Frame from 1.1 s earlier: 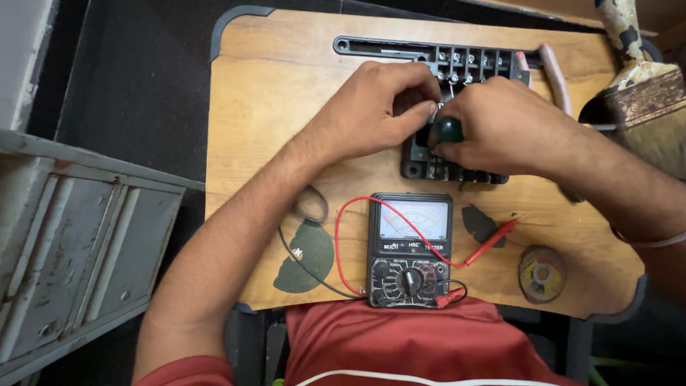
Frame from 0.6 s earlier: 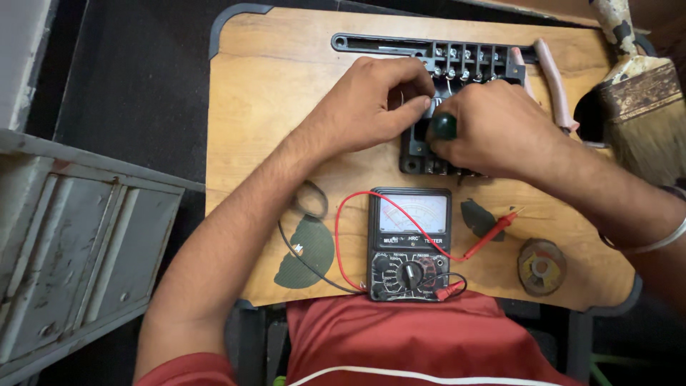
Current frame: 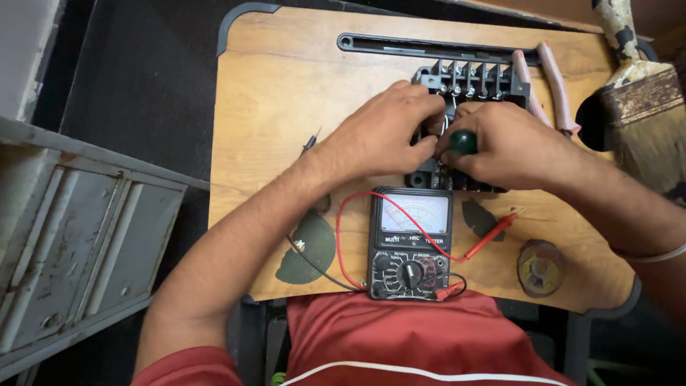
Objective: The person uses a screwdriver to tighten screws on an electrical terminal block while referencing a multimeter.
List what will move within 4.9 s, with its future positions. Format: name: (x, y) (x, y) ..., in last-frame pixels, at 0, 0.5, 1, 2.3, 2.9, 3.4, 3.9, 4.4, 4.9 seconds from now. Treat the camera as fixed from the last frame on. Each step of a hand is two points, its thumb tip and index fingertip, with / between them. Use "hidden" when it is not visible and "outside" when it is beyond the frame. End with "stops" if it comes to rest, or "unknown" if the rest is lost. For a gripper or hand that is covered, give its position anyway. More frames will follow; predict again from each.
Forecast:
green-handled screwdriver with yellow shaft: (461, 142) (595, 81) hidden (504, 166) (615, 107) (571, 95) (548, 96) (530, 88) (508, 82)
black electrical terminal block: (467, 124) (472, 122) (474, 123) (466, 110) stops
left hand: (430, 141)/(425, 126) (428, 173)/(432, 143) (431, 181)/(441, 150) (432, 143)/(422, 138) (432, 139)/(430, 129) (424, 141)/(429, 138) (424, 139)/(427, 137) (423, 141)/(428, 136) (429, 129)/(437, 121)
right hand: (453, 162)/(446, 155) (526, 105)/(515, 91) (563, 130)/(552, 94) (474, 184)/(478, 146) (555, 122)/(559, 103) outside/(677, 68) outside/(634, 60) (676, 21)/(608, 19) (528, 86)/outside

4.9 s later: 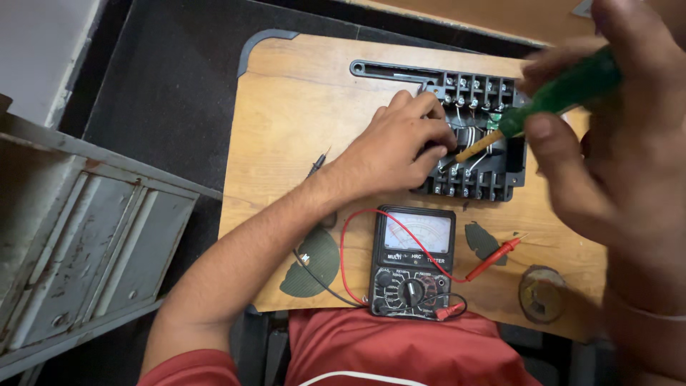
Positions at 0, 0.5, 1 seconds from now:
left hand: (439, 155)/(448, 148) (459, 153)/(471, 142) (478, 158)/(482, 147)
right hand: (538, 124)/(612, 47) (542, 130)/(608, 41) (544, 124)/(574, 36)

